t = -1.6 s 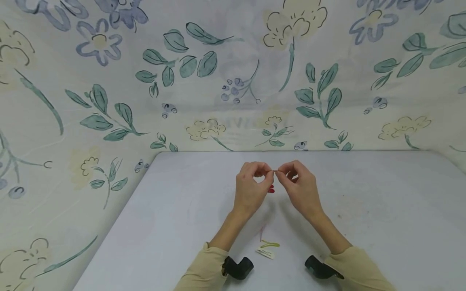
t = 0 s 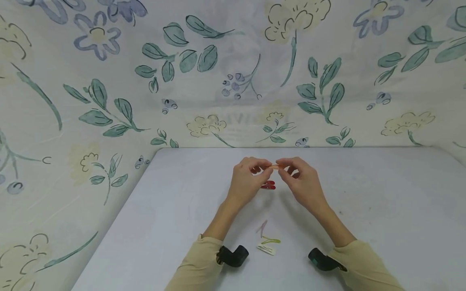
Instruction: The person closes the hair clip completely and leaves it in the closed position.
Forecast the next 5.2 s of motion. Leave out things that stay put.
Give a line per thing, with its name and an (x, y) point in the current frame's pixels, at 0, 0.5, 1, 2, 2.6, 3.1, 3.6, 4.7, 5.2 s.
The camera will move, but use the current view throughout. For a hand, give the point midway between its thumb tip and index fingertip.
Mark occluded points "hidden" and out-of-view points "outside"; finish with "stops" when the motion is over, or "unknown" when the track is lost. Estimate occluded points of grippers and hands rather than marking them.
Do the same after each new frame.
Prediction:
orange hair clip: (275, 167) (275, 172) (271, 182) (266, 191) stops
left hand: (259, 167) (257, 173) (254, 182) (250, 191) (250, 191) (251, 189) (249, 188) (245, 202) (246, 216)
right hand: (266, 167) (263, 172) (259, 183) (256, 191) (257, 190) (258, 190) (260, 189) (259, 199) (255, 210)

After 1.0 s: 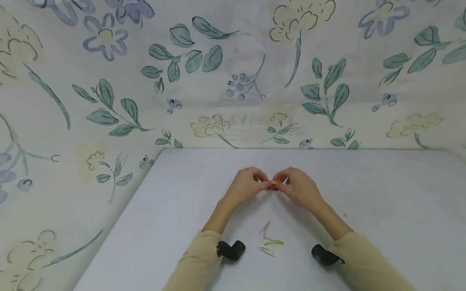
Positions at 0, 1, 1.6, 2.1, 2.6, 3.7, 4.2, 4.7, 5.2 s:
orange hair clip: (275, 183) (269, 192) (270, 193) stops
left hand: (258, 182) (253, 191) (253, 191) (254, 190) (252, 189) (249, 202) (250, 216) (250, 226) (248, 225)
right hand: (263, 183) (260, 191) (261, 191) (261, 190) (263, 190) (262, 200) (259, 211) (258, 220) (259, 221)

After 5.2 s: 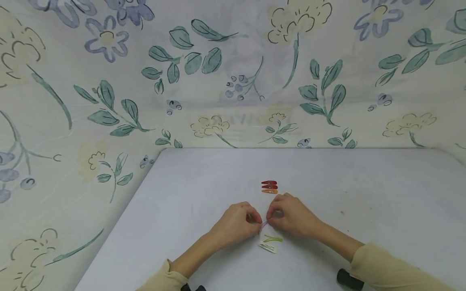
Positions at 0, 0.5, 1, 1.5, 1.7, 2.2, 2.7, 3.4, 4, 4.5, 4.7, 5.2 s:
pink hair clip: (264, 225) (266, 215) (269, 207) (279, 193) (278, 189) (282, 176) stops
left hand: (247, 224) (249, 218) (255, 208) (262, 193) (263, 189) (267, 179) (268, 174) stops
right hand: (258, 219) (258, 212) (262, 204) (269, 194) (269, 189) (271, 175) (273, 174) stops

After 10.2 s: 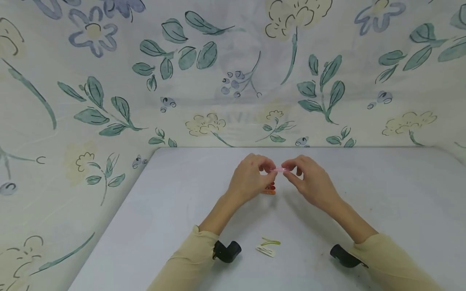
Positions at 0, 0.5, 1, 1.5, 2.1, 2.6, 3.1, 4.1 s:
pink hair clip: (280, 170) (284, 168) (288, 176) (288, 181) stops
left hand: (262, 171) (265, 169) (269, 176) (269, 180) (267, 182) (268, 182) (268, 181) (266, 178)
right hand: (272, 170) (277, 168) (280, 176) (280, 180) (281, 182) (280, 181) stops

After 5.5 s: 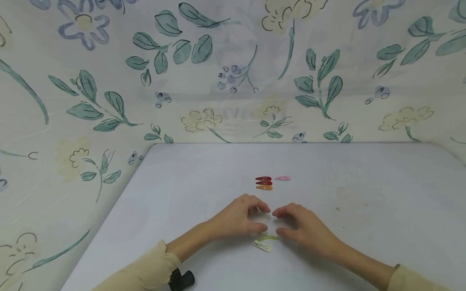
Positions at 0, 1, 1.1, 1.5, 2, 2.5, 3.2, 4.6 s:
yellow-green hair clip: (269, 238) (269, 237) (268, 237) (267, 235) (268, 229) (266, 222) (268, 217) (272, 187)
left hand: (254, 219) (251, 233) (251, 233) (251, 233) (252, 230) (251, 223) (251, 217) (256, 187)
right hand: (263, 221) (258, 237) (258, 237) (261, 232) (261, 227) (257, 223) (258, 217) (263, 187)

